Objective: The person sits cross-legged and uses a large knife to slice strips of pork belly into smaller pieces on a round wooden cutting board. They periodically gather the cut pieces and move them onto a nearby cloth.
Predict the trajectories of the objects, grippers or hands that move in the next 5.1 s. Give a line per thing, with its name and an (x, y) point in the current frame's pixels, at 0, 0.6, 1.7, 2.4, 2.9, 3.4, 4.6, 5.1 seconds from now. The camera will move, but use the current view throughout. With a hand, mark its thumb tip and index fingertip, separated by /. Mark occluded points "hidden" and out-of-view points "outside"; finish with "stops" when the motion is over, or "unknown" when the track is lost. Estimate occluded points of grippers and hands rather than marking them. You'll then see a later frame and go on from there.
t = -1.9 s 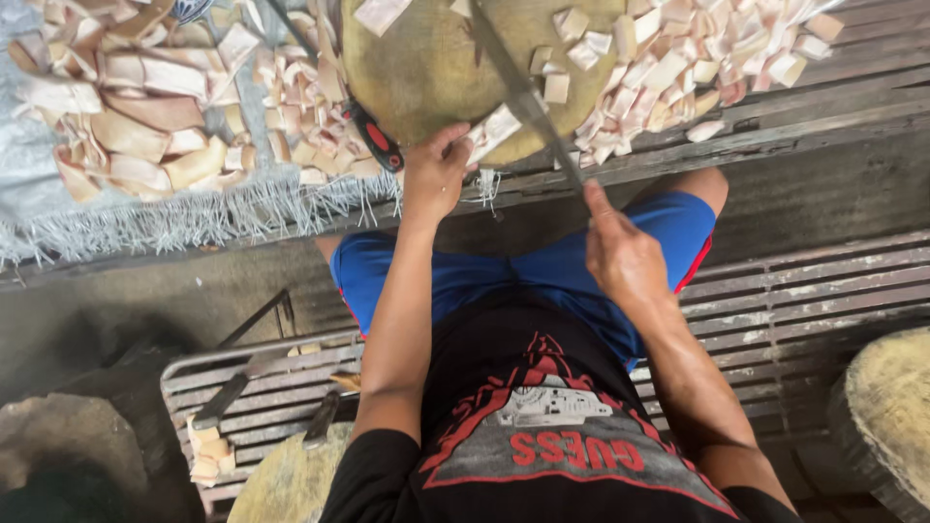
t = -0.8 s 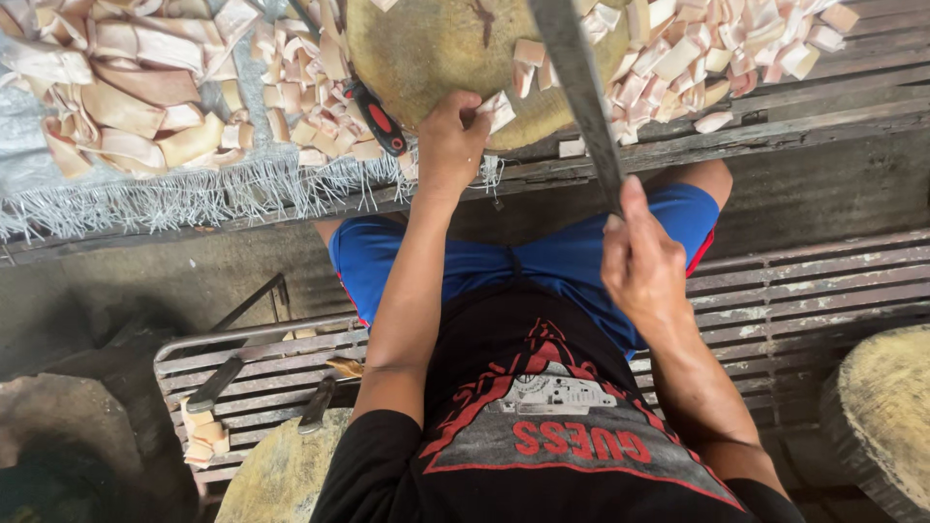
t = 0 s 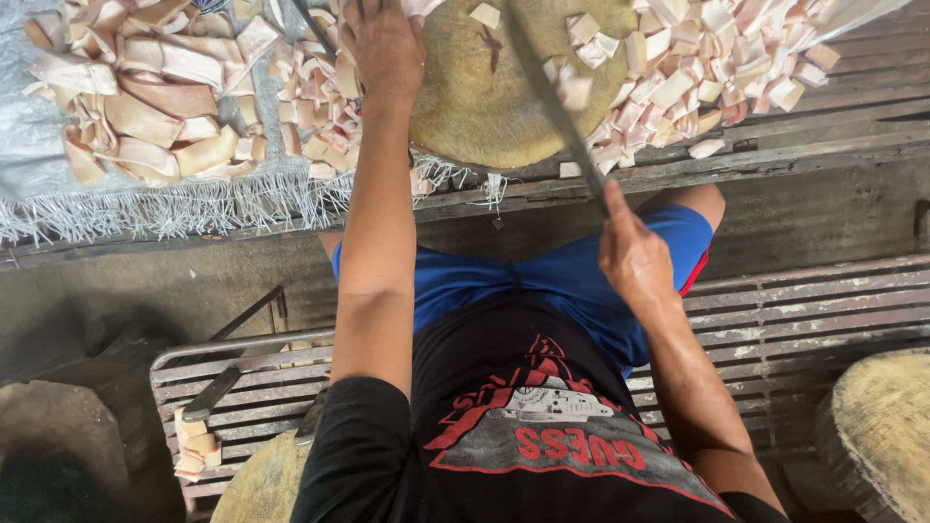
large machete-like knife: (559, 116) (629, 116) (598, 111) (530, 136) (520, 76) (591, 100) (591, 100) (632, 85)
short pale pork strip: (418, 7) (524, 121) (506, 129) (543, 108) hidden hidden hidden hidden
bunch of pork strips: hidden hidden hidden hidden hidden (240, 105) (443, 31) (471, 62)
left hand: (418, 20)/outside (496, 143)/(504, 117) (495, 152)/(490, 126) (468, 155)/(458, 136) (365, 131)/(322, 105) (244, 99)/(209, 110) (429, 51)/(407, 10) (442, 60)/(420, 52)
right hand: (607, 223)/(616, 177) (634, 204)/(662, 156) (620, 231)/(642, 186) (596, 236)/(598, 193) (539, 112)/(538, 70) unknown

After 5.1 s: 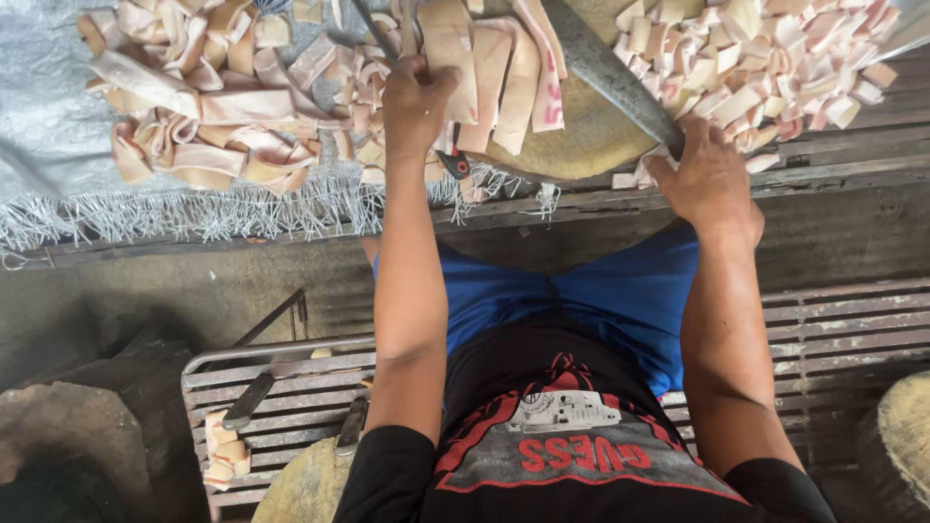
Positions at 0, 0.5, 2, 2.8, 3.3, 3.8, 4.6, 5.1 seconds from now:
large machete-like knife: (639, 105) (652, 100) (687, 131) (744, 136) (662, 138) (658, 131) (681, 126) (683, 122)
wide pink pork strip: hidden hidden (613, 125) (600, 129) (603, 134) (597, 132) (593, 135) (606, 124)
left hand: (450, 70)/(429, 60) (527, 99)/(520, 77) (582, 164)/(584, 122) (560, 162)/(564, 127) (565, 162)/(562, 140) (565, 163)/(564, 134) (575, 161)/(573, 130) (594, 146)/(592, 113)
right hand: (654, 155)/(686, 117) (684, 179)/(700, 145) (686, 222)/(715, 175) (723, 248)/(764, 208) (679, 245)/(699, 196) (683, 248)/(701, 199) (692, 255)/(721, 208) (689, 247)/(715, 203)

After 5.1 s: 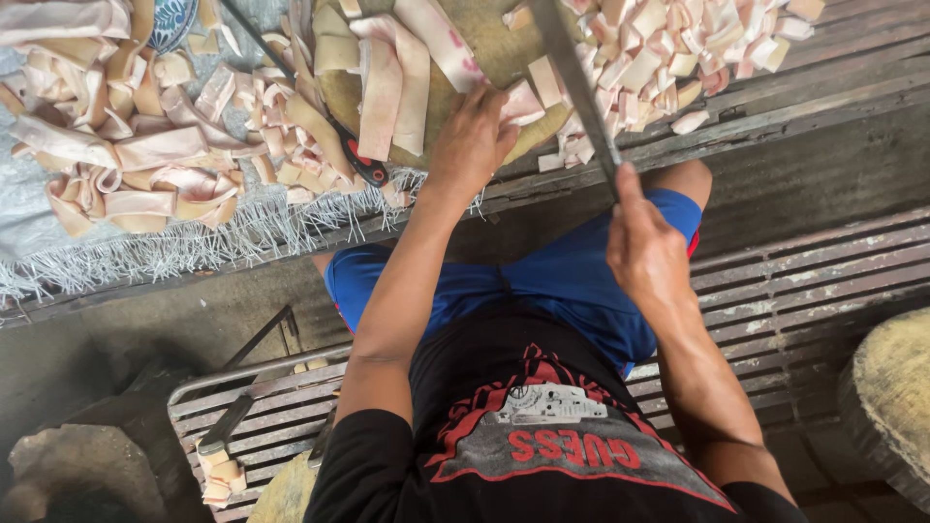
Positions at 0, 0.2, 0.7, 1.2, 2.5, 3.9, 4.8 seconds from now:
large machete-like knife: (578, 90) (593, 87) (551, 114) (559, 125) (606, 107) (600, 111) (620, 97)
pork strip with red stamp: (443, 44) (443, 44) (443, 44) (438, 22) (503, 97) hidden hidden
pale pork strip: hidden hidden hidden hidden hidden (436, 30) (511, 115)
left hand: (515, 127)/(505, 95) (518, 121)/(505, 90) (490, 119)/(472, 89) (479, 59)/(431, 26) (461, 157)/(469, 132) (498, 48)/(469, 14) (471, 154)/(471, 119)
right hand: (621, 213)/(631, 166) (616, 211)/(631, 167) (612, 241)/(617, 188) (622, 251)/(625, 205) (631, 202)/(645, 155) (623, 210)/(637, 163) (635, 210)/(650, 167)

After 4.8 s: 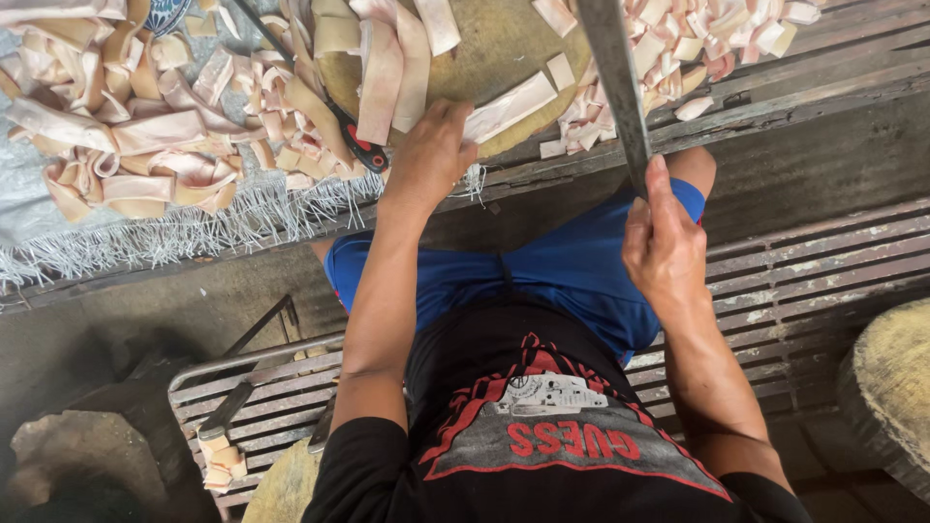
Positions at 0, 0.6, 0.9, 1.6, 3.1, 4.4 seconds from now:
large machete-like knife: (620, 87) (541, 104) (581, 91) (550, 104) (563, 96) (537, 95)
pale pork strip: (437, 22) (437, 22) (437, 22) (437, 22) (498, 105) (492, 110)
long pink pork strip: (378, 81) (378, 81) (378, 81) (374, 23) (368, 85) (368, 85)
left hand: (468, 145)/(468, 109) (478, 139)/(474, 108) (487, 131)/(482, 101) (417, 62)/(400, 44) (460, 141)/(461, 108) (482, 127)/(479, 103)
right hand: (634, 204)/(650, 160) (602, 224)/(599, 176) (612, 223)/(623, 178) (602, 231)/(608, 185) (618, 211)/(622, 163) (597, 222)/(601, 172)

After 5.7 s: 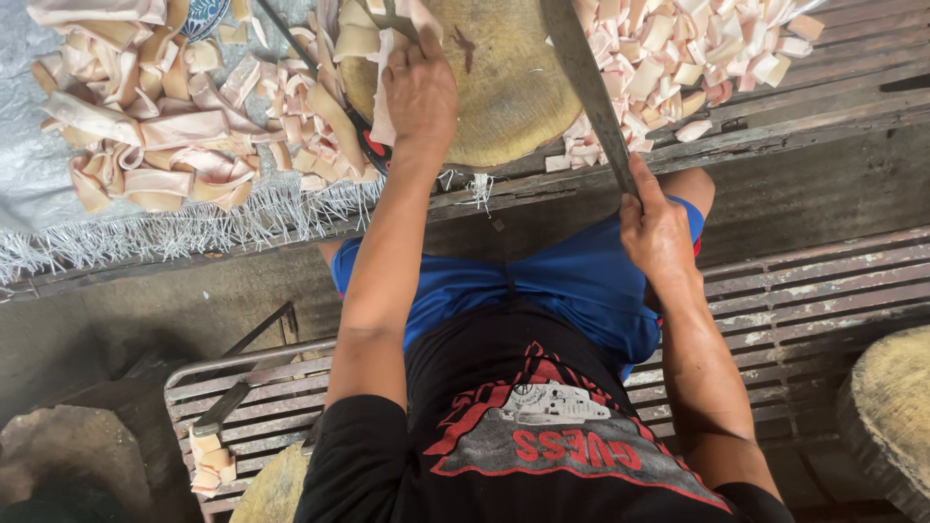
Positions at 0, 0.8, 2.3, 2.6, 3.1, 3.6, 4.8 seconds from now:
large machete-like knife: (596, 102) (673, 113) (535, 120) (597, 111) (542, 103) (510, 134) (574, 102)
long curved pork strip: (421, 32) (510, 123) (509, 124) (496, 134) (501, 129) (493, 133) hidden
long pink pork strip: (382, 94) (382, 94) (382, 94) (382, 94) (382, 94) (382, 94) (390, 59)
left hand: (436, 69)/(425, 29) (482, 167)/(482, 124) (496, 158)/(482, 111) (472, 164)/(461, 128) (482, 153)/(474, 127) (487, 150)/(477, 129) (403, 82)/(397, 62)
right hand: (630, 201)/(636, 157) (654, 219)/(679, 182) (594, 236)/(593, 189) (613, 232)/(625, 189) (595, 228)/(605, 190) (581, 249)/(572, 200) (619, 199)/(621, 151)

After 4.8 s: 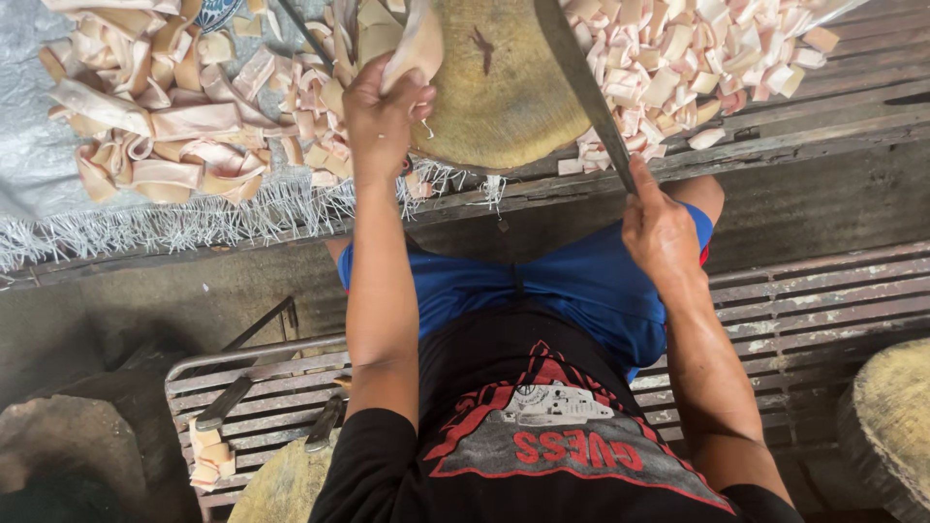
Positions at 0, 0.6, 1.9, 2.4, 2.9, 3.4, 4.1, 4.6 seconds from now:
large machete-like knife: (593, 102) (661, 105) (575, 108) (563, 116) (552, 136) (579, 107) stops
long pink pork strip: (414, 51) (525, 127) (513, 132) (505, 138) (508, 139) hidden hidden hidden
curled pork strip: (376, 32) (376, 32) (376, 32) (376, 32) (403, 43) (398, 34) (455, 39) (475, 85)
left hand: (421, 74)/(416, 54) (496, 163)/(502, 126) (511, 156)/(501, 133) (493, 163)/(491, 146) (445, 109)/(416, 79) (422, 55)/(401, 35) (403, 87)/(406, 67) (443, 91)/(415, 45)
right hand: (634, 202)/(639, 153) (656, 224)/(682, 184) (618, 232)/(628, 189) (612, 248)/(620, 206) (604, 251)/(608, 203) (622, 205)/(626, 156) stops

